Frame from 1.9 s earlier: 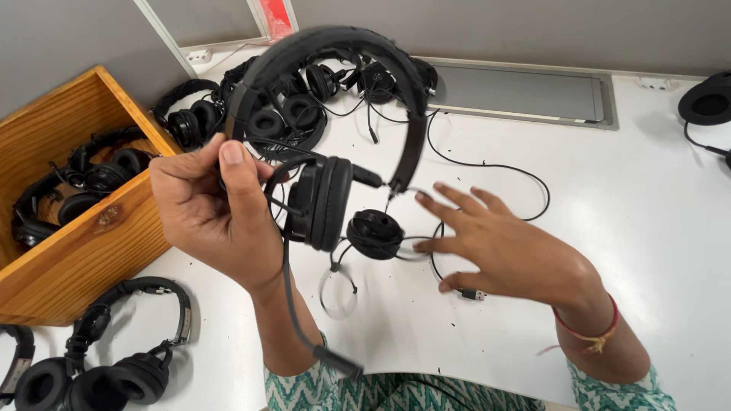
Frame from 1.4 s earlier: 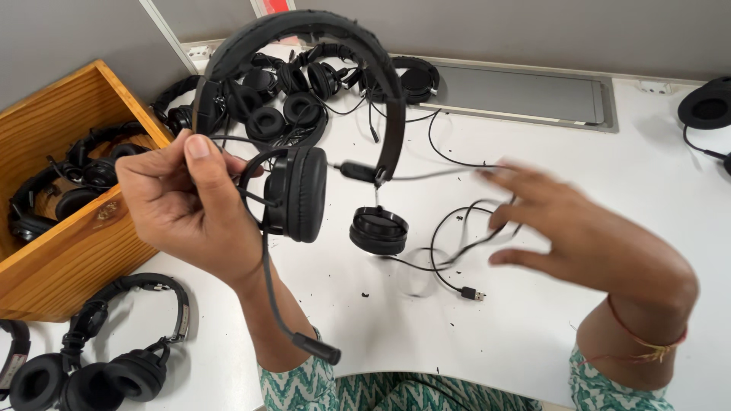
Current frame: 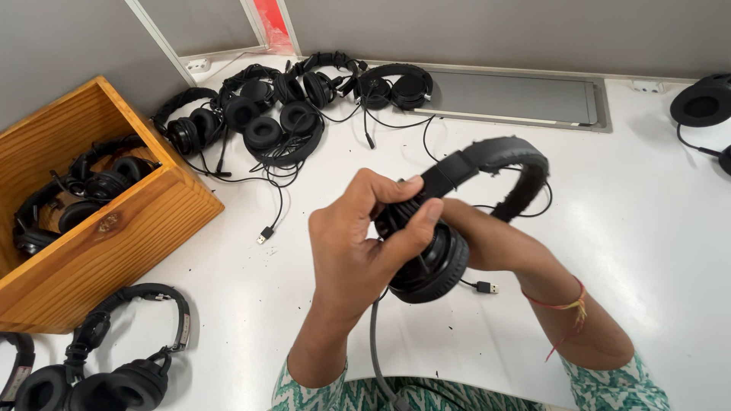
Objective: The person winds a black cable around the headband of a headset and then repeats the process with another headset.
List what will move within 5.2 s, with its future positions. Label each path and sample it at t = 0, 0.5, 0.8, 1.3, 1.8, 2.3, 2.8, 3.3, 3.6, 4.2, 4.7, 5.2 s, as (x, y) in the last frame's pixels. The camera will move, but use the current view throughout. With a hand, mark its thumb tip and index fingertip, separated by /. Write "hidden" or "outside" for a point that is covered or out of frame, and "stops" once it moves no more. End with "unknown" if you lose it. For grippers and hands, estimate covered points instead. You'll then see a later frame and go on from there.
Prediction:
black headset with boom microphone and USB cable: (451, 217) (428, 210) (433, 205) (450, 217) (473, 238) (475, 252) (414, 211) (417, 211) (407, 214) (433, 229) (437, 218) (399, 189)
left hand: (437, 203)/(409, 192) (402, 178)/(378, 175) (435, 191)/(404, 175) (461, 226)/(441, 196) (467, 244)/(467, 222) (473, 256)/(469, 228) (398, 179)/(381, 156) (393, 180)/(379, 160) (382, 177)/(363, 158) (440, 205)/(433, 149) (436, 207)/(427, 155) (374, 161)/(365, 126)
right hand: (425, 245)/(406, 220) (455, 196)/(439, 195) (460, 234)/(446, 214) (464, 240)/(482, 231) (486, 231)/(513, 219) (474, 194)/(464, 177) (450, 211)/(435, 174) (416, 247)/(388, 190) (439, 213)/(421, 188) (473, 220)/(463, 198) (478, 209)/(474, 187) (456, 216)/(469, 165)

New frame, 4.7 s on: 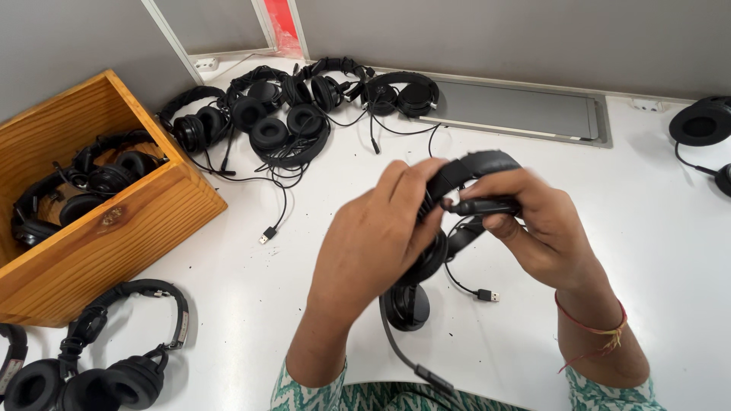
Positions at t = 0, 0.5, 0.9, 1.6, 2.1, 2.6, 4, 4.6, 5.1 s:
black headset with boom microphone and USB cable: (443, 223) (408, 193) (359, 166) (369, 168) (335, 157) (294, 152) (192, 170) (281, 165) (300, 159)
left hand: (444, 211)/(437, 161) (385, 164)/(378, 130) (306, 137)/(303, 114) (315, 144)/(312, 117) (268, 134)/(267, 115) (211, 135)/(220, 117) (83, 166)/(101, 149) (189, 147)/(203, 126) (213, 140)/(225, 118)
right hand: (483, 216)/(479, 194) (461, 222)/(476, 173) (436, 194)/(429, 170) (417, 229)/(412, 160) (431, 233)/(415, 204) (591, 112)/(585, 120) outside outside (613, 163)/(614, 133)

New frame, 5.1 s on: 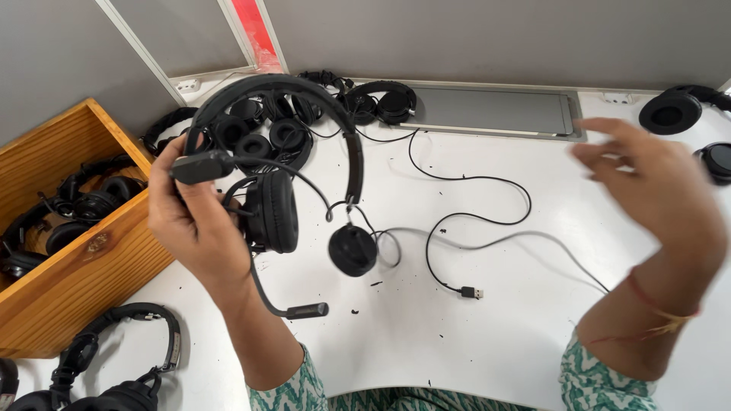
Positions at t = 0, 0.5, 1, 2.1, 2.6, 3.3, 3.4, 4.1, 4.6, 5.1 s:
black headset with boom microphone and USB cable: (274, 174) (309, 179) (320, 174) (347, 173) (326, 168) (337, 171) (342, 175) (339, 172) (365, 171) (404, 193)
left hand: (185, 161)/(197, 138) (231, 159)/(236, 134) (242, 158)/(247, 131) (270, 152)/(280, 124) (240, 158)/(254, 129) (240, 163)/(254, 131) (245, 163)/(262, 131) (261, 162)/(266, 134) (343, 165)/(318, 135) (398, 194)/(381, 157)
right hand: (583, 157)/(583, 127) (386, 243)/(384, 216) (377, 232)/(393, 200) (417, 186)/(413, 142) (393, 227)/(399, 136) (398, 190)/(403, 180) (390, 198)/(391, 193) (442, 183)/(438, 174) (411, 320)/(381, 282) (475, 264)/(460, 262)

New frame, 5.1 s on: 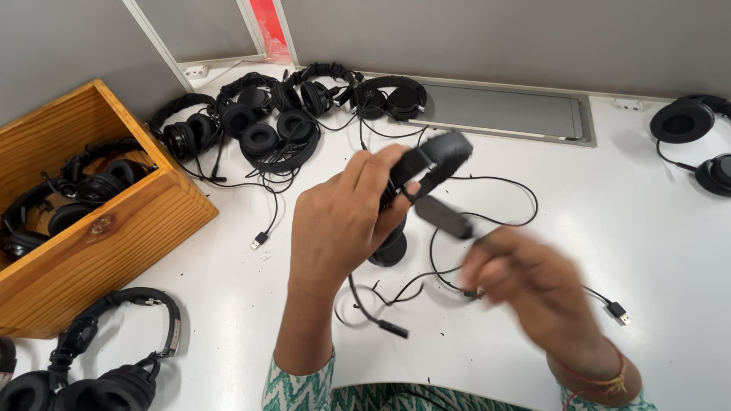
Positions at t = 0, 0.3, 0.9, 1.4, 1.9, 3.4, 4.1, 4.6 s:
black headset with boom microphone and USB cable: (417, 188) (436, 216) (444, 241) (432, 230) (416, 237) (388, 210) (381, 191) (420, 217)
left hand: (411, 189)/(396, 151) (429, 231)/(418, 206) (431, 240)/(430, 176) (412, 234)/(421, 185) (412, 212)/(392, 206) (326, 141)/(355, 131) (318, 146)/(334, 121) (372, 164)/(374, 136)
right hand: (485, 263)/(470, 261) (528, 176)/(513, 185) (478, 159)/(463, 168) (461, 172)/(447, 180) (449, 176)/(434, 180) (471, 155)/(468, 147) (497, 196)/(477, 189) (398, 171)/(419, 93)

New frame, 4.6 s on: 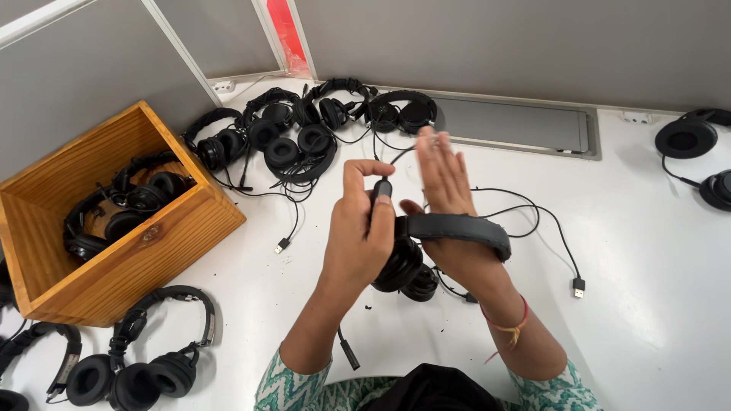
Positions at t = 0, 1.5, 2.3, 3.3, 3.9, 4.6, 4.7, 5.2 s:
black headset with boom microphone and USB cable: (423, 242) (423, 256) (419, 257) (407, 230) (363, 180) (363, 182) (365, 182) (374, 185)
left hand: (381, 195)/(384, 171) (443, 233)/(418, 173) (435, 243)/(426, 244) (390, 196)/(396, 192) (326, 160)/(334, 161) (329, 168)/(335, 159) (330, 169)/(335, 160) (337, 168)/(340, 156)
right hand: (405, 200)/(422, 140) (439, 207)/(449, 205) (446, 217)/(450, 212) (475, 186)/(474, 170) (463, 170)/(466, 163) (426, 173)/(417, 149) (429, 172)/(418, 152) (408, 189)/(408, 176)

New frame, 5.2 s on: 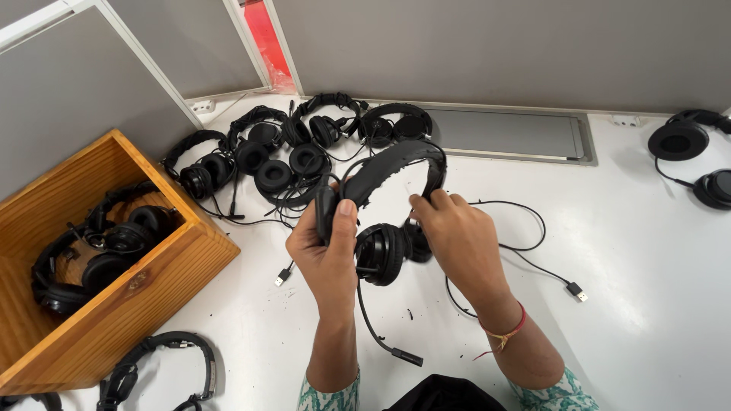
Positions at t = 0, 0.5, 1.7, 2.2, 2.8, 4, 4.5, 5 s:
black headset with boom microphone and USB cable: (383, 215) (356, 200) (322, 193) (340, 198) (364, 214) (408, 212) (437, 231) (437, 239)
left hand: (345, 202)/(347, 188) (303, 203)/(311, 188) (267, 205)/(284, 219) (292, 205)/(296, 190) (310, 213)/(313, 197) (408, 224)/(380, 193) (454, 250)/(427, 209) (445, 254)/(419, 234)
right hand: (417, 215)/(416, 201) (440, 226)/(425, 220) outside (599, 171)/(605, 168) (424, 207)/(431, 190) (418, 264)/(414, 249) (455, 241)/(470, 226) (434, 210)/(430, 197)

